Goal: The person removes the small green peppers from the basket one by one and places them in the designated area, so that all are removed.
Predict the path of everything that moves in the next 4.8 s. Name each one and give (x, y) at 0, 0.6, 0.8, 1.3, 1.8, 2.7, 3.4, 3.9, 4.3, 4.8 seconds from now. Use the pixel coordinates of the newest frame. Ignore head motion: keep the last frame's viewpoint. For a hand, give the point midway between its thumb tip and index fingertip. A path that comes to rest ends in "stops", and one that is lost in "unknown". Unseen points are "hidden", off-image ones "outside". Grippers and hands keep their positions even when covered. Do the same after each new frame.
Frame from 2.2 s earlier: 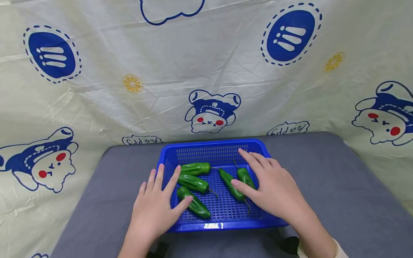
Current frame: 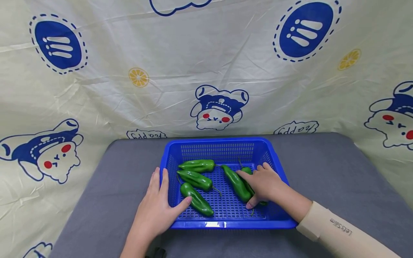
green pepper: (251, 184) (250, 179) (250, 179) (253, 178) (258, 177) (295, 164) (305, 176) (284, 172) stops
right hand: (248, 188) (245, 183) (245, 182) (246, 179) (251, 174) (292, 154) (299, 166) (300, 155) (275, 138) (214, 157)

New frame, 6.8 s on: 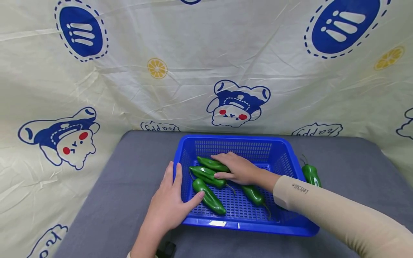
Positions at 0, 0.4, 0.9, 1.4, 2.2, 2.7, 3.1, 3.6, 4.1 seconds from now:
green pepper: (214, 165) (213, 166) (213, 165) (215, 164) (245, 152) (285, 149) (323, 152) (332, 169) (324, 177)
right hand: (219, 165) (218, 168) (219, 167) (222, 167) (252, 158) (289, 154) (324, 155) (332, 169) (326, 173)

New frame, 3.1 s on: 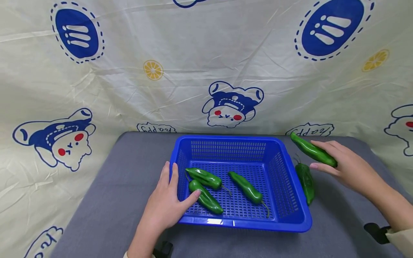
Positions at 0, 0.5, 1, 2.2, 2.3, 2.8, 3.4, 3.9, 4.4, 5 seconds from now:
green pepper: (314, 150) (323, 167) (316, 175) (309, 173) stops
green pepper: (205, 178) (205, 178) (205, 178) (205, 178) (205, 178) (205, 178) (197, 173) (201, 170) stops
right hand: (316, 153) (324, 167) (318, 171) (239, 154) (232, 160) (215, 173) (204, 189) (203, 174) (207, 170) (208, 172)

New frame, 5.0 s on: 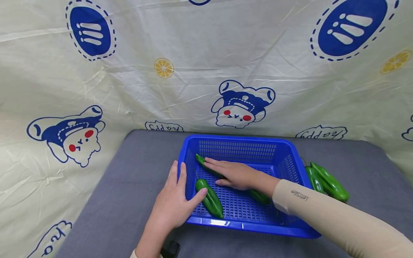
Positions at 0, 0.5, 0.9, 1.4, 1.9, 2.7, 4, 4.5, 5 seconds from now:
green pepper: (210, 168) (211, 163) (217, 157) (236, 143) (302, 146) (319, 178) (322, 186) stops
green pepper: (210, 199) (210, 199) (210, 199) (210, 199) (210, 199) (210, 199) (210, 199) (213, 200) (206, 188)
right hand: (216, 172) (216, 173) (223, 167) (243, 156) (304, 154) (316, 180) (225, 165) (209, 191) (204, 182)

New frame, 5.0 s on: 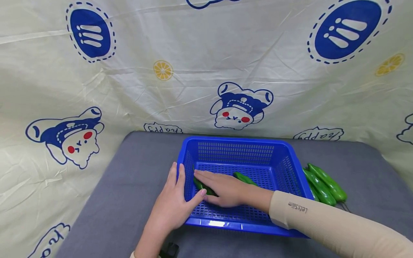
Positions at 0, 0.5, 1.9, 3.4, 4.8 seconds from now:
green pepper: (205, 188) (203, 188) (230, 169) (324, 186) (342, 193)
right hand: (204, 183) (203, 184) (227, 166) (321, 170) (265, 157)

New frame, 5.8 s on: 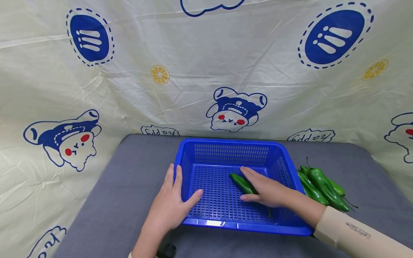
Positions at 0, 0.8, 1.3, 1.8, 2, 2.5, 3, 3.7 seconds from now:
green pepper: (245, 186) (241, 192) (245, 181) (256, 178) (266, 175) (287, 175) (314, 174) (322, 187)
right hand: (246, 180) (248, 186) (249, 178) (259, 175) (265, 172) (281, 171) (309, 169) (324, 185)

